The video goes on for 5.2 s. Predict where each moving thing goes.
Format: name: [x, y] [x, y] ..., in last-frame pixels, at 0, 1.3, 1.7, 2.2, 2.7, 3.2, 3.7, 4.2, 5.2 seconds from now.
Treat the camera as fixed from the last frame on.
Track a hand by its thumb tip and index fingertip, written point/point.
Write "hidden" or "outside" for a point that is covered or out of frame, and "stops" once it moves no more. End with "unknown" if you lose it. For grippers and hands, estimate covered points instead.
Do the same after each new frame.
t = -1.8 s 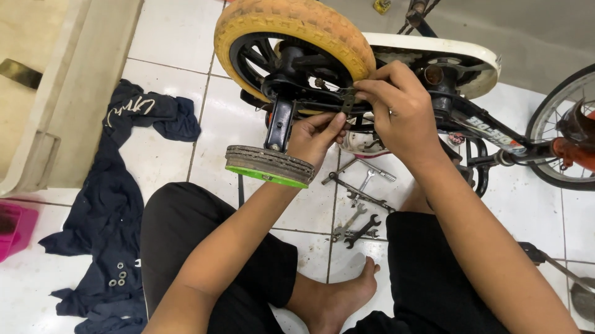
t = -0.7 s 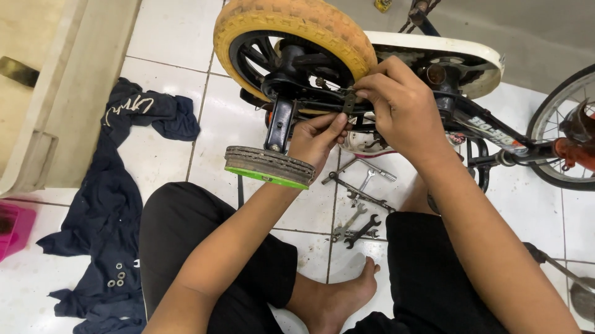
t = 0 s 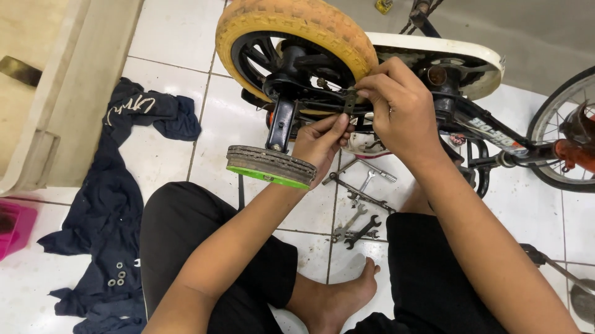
right hand: [370, 91]/[360, 90] [361, 85]/[357, 91] [362, 96]/[363, 87] [355, 106]/[361, 89] [358, 97]/[356, 91] [365, 93]/[355, 92] [363, 85]/[353, 88] [363, 82]/[354, 87] [360, 96]/[356, 90]

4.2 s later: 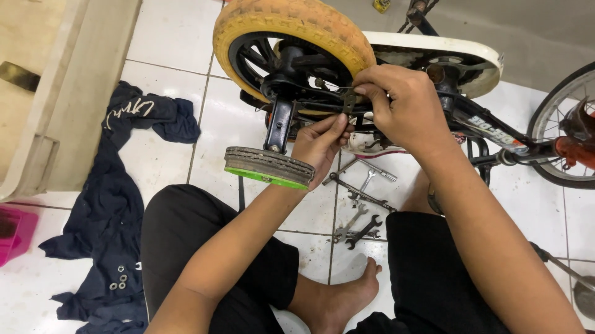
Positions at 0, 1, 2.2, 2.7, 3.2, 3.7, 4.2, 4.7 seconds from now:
right hand: [361, 81]/[351, 87] [358, 95]/[354, 89] [361, 86]/[352, 89] [361, 85]/[353, 88] [355, 99]/[353, 92] stops

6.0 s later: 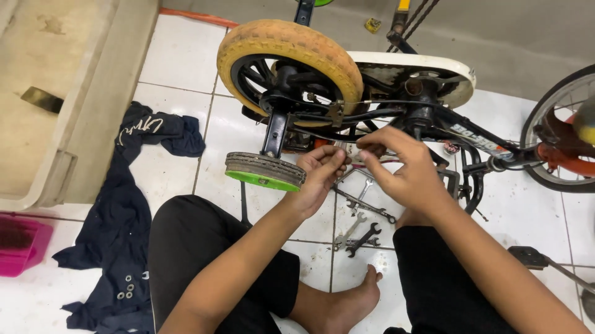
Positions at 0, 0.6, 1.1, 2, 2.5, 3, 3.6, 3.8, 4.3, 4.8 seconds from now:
small metal bolt: [352, 160] [352, 171] [344, 174] stops
left hand: [342, 150]/[346, 150] [351, 174]/[354, 163] [342, 178]/[345, 168] [344, 178]/[345, 170] [342, 177]/[340, 166] [342, 178]/[341, 173] [337, 171]/[336, 181] [342, 171]/[337, 160] [339, 168]/[338, 181] [342, 177]/[341, 168]
right hand: [361, 155]/[358, 147] [361, 171]/[357, 165] [353, 177]/[350, 171] [351, 177]/[348, 171] [352, 178]/[348, 173] [350, 177]/[348, 173] [350, 179]/[347, 174] [350, 178]/[346, 173] stops

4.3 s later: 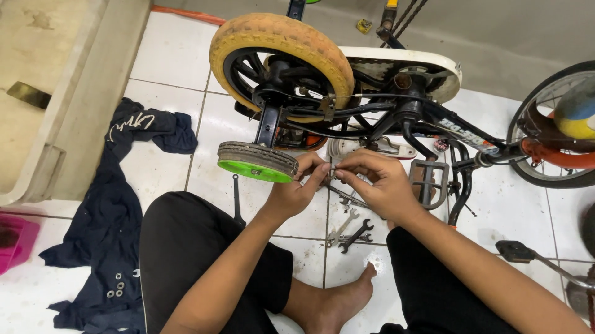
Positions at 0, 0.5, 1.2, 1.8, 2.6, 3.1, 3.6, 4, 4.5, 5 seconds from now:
small metal bolt: [332, 171] [333, 170] [334, 176] [320, 186] [332, 152] [342, 118] hidden hidden hidden hidden
left hand: [330, 164]/[330, 176] [333, 173]/[332, 164] [323, 167]/[326, 161] [303, 196]/[305, 193] [318, 187]/[317, 179] [334, 133]/[329, 126] [325, 123]/[322, 118] stops
right hand: [340, 173]/[337, 168] [339, 169]/[337, 164] [340, 177]/[338, 175] [338, 197]/[333, 200] [330, 192]/[327, 195] [356, 120]/[344, 117] [344, 87]/[333, 69] [355, 117]/[359, 117] [344, 91]/[353, 101] [339, 93]/[347, 97]

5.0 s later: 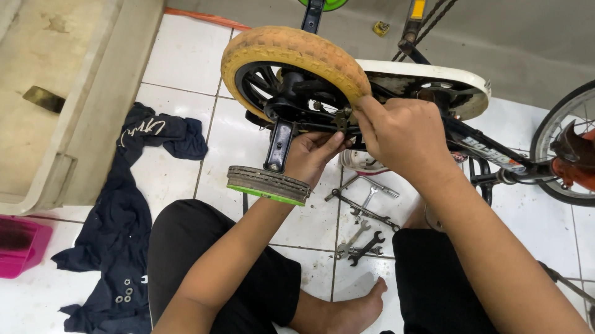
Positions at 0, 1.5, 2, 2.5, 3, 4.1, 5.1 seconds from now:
right hand: [362, 108]/[371, 112] [360, 111]/[368, 116] [360, 106]/[364, 110] [359, 102]/[360, 106] [365, 105]/[365, 109] [368, 104]/[360, 103] [368, 106]/[358, 103]

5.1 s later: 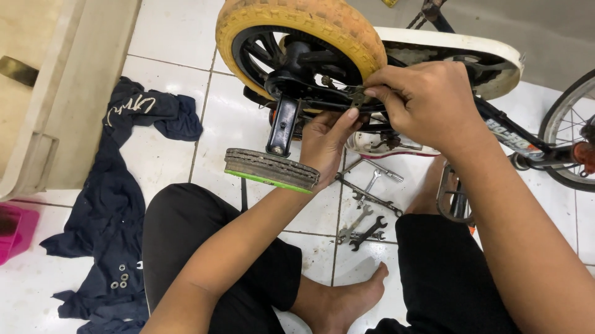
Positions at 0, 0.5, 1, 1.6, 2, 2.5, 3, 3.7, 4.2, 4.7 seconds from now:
small metal bolt: hidden hidden hidden hidden hidden [359, 124] [366, 110] [350, 108] [350, 106] hidden
right hand: [383, 87]/[371, 83] [381, 89]/[374, 83] [386, 86]/[374, 83] [413, 102]/[390, 82] [379, 129]/[381, 102] [368, 123]/[362, 121] [369, 119]/[368, 109] [348, 113]/[352, 117] [350, 111]/[359, 109] [354, 110]/[358, 97]

